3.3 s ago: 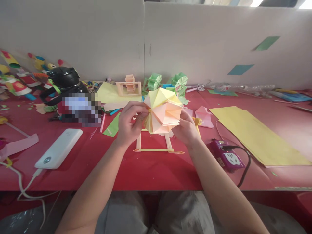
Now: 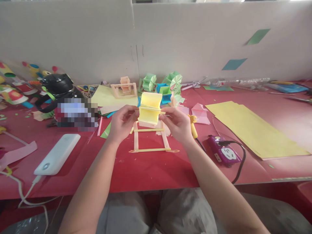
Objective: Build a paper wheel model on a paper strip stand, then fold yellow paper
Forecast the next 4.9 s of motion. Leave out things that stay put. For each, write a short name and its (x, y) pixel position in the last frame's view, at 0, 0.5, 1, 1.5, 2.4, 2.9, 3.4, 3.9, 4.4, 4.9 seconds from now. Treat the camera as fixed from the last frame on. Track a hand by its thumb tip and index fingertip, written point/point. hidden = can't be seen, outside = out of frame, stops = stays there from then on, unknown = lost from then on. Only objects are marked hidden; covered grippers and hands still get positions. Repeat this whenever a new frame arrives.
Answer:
yellow and peach paper wheel: (150, 109) (146, 108) (146, 111) (147, 114) (149, 112) (154, 110) (156, 111) (152, 111) (149, 115) (147, 112)
left hand: (140, 112)/(139, 112) (139, 112)/(139, 109) (136, 109)/(138, 108) (137, 109)/(139, 111) (140, 110)/(139, 108) (144, 114)/(141, 107) (147, 117)/(145, 112) (143, 114)/(142, 111) (143, 114)/(143, 109) (139, 115)/(140, 109)
right hand: (161, 117)/(161, 112) (163, 115)/(161, 111) (163, 120)/(159, 117) (164, 122)/(163, 124) (162, 117)/(161, 116) (166, 114)/(164, 114) (164, 114)/(163, 112) (161, 116)/(161, 113) (160, 119)/(159, 115) (162, 119)/(163, 104)

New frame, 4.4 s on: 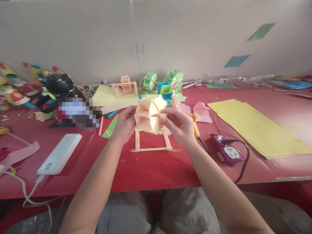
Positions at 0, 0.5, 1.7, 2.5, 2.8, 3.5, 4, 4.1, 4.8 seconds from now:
yellow and peach paper wheel: (150, 114) (148, 111) (150, 113) (143, 106) (141, 105) (142, 104) (143, 104) (143, 104) (140, 100)
yellow hot glue gun: (195, 122) (195, 122) (195, 122) (195, 122) (191, 120) (173, 111) (169, 109) (170, 109) (173, 110)
left hand: (144, 114)/(143, 109) (140, 114)/(141, 109) (145, 116)/(139, 99) (138, 110)/(132, 97) (136, 110)/(129, 95) (137, 109)/(129, 97) (139, 111)/(130, 97) (138, 112)/(130, 97) (135, 107)/(126, 97)
right hand: (162, 118)/(161, 114) (163, 118)/(165, 103) (159, 119)/(163, 105) (195, 128)/(202, 123) unknown

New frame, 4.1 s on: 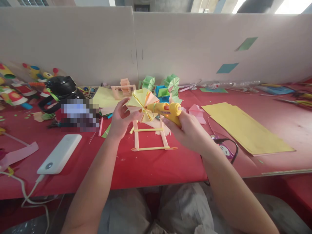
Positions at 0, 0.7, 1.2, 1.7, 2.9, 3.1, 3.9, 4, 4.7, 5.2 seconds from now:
yellow and peach paper wheel: (143, 105) (140, 102) (140, 102) (142, 104) (143, 106) (144, 107) (144, 107) (145, 106) (144, 107) (151, 113)
yellow hot glue gun: (168, 109) (170, 110) (159, 117) (157, 119) (159, 118) (158, 118) (191, 113) (195, 113) (191, 123) (191, 123)
left hand: (138, 112)/(131, 99) (135, 108)/(127, 99) (141, 110)/(128, 98) (145, 113)/(131, 98) (145, 113)/(132, 100) (145, 113)/(133, 100) (140, 109)/(129, 98) (141, 109)/(130, 97) (132, 103)/(131, 100) (140, 112)/(136, 103)
right hand: (165, 119)/(171, 121) (166, 118)/(170, 121) (159, 123)/(161, 119) (163, 126)/(160, 120) (162, 123)/(161, 120) (163, 124)/(161, 120) (185, 120)/(189, 121) (188, 119)/(194, 121) (197, 118)/(205, 109) (163, 118)/(162, 107)

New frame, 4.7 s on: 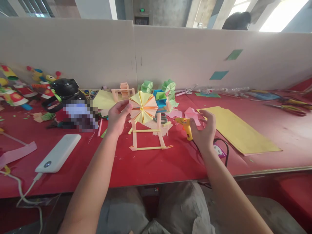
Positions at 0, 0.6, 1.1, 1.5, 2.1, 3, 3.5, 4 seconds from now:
yellow and peach paper wheel: (143, 107) (149, 114) (156, 109) (149, 117) (136, 107) (106, 98) (119, 102) (119, 102)
left hand: (132, 104)/(131, 101) (139, 112)/(136, 104) (135, 110)/(135, 107) (148, 135)/(142, 101) (131, 114)/(130, 99) (91, 101)/(100, 87) (106, 105)/(112, 92) (107, 105)/(114, 92)
right hand: (191, 118)/(198, 111) (160, 117)/(159, 108) (167, 112)/(161, 112) (160, 117)/(153, 117) (170, 116)/(166, 114) (141, 119)/(134, 120) unknown

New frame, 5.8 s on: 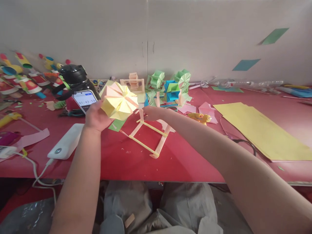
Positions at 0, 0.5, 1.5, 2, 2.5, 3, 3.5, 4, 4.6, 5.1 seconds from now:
yellow and peach paper wheel: (119, 101) (131, 113) (131, 113) (131, 113) (131, 110) (135, 90) (142, 94) (142, 94) (145, 97) (153, 100)
long yellow rolled paper rod: hidden (146, 123) (143, 124) (152, 114) (170, 91) (177, 96) (179, 95) (172, 97) (171, 103) (180, 103)
left hand: (101, 99)/(112, 95) (118, 119)/(120, 113) (136, 141)/(142, 138) (135, 141)/(142, 142) (135, 114)/(125, 100) (136, 98)/(127, 81) (141, 106)/(132, 84) (142, 106)/(132, 84) (148, 110)/(136, 86) (157, 118)/(145, 90)

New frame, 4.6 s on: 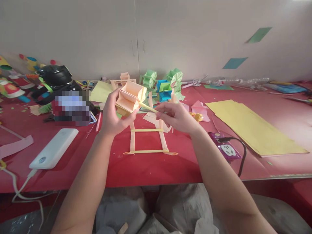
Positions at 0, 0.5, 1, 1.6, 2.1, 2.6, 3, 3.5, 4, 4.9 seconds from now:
yellow and peach paper wheel: (131, 99) (139, 102) (151, 104) (155, 111) (148, 103) (152, 108) (153, 110) (153, 112) (156, 131) (153, 134)
long yellow rolled paper rod: (148, 108) (153, 109) (150, 104) (153, 111) (149, 103) (149, 108) (150, 110) (149, 110) (150, 130) (149, 135)
left hand: (138, 112)/(124, 87) (147, 120)/(134, 91) (136, 110)/(136, 94) (145, 111)/(142, 107) (135, 107)/(131, 103) (137, 111)/(134, 106) (139, 114)/(137, 108) (138, 114)/(136, 109) (128, 122)/(127, 118) (132, 120)/(131, 119)
right hand: (155, 114)/(155, 113) (159, 113)/(156, 110) (164, 102)/(166, 102) (165, 96)/(166, 102) (167, 100)/(165, 98) (166, 108)/(163, 105) (166, 110)/(165, 108) (165, 112)/(165, 110) (164, 127)/(163, 126) (191, 127)/(196, 123)

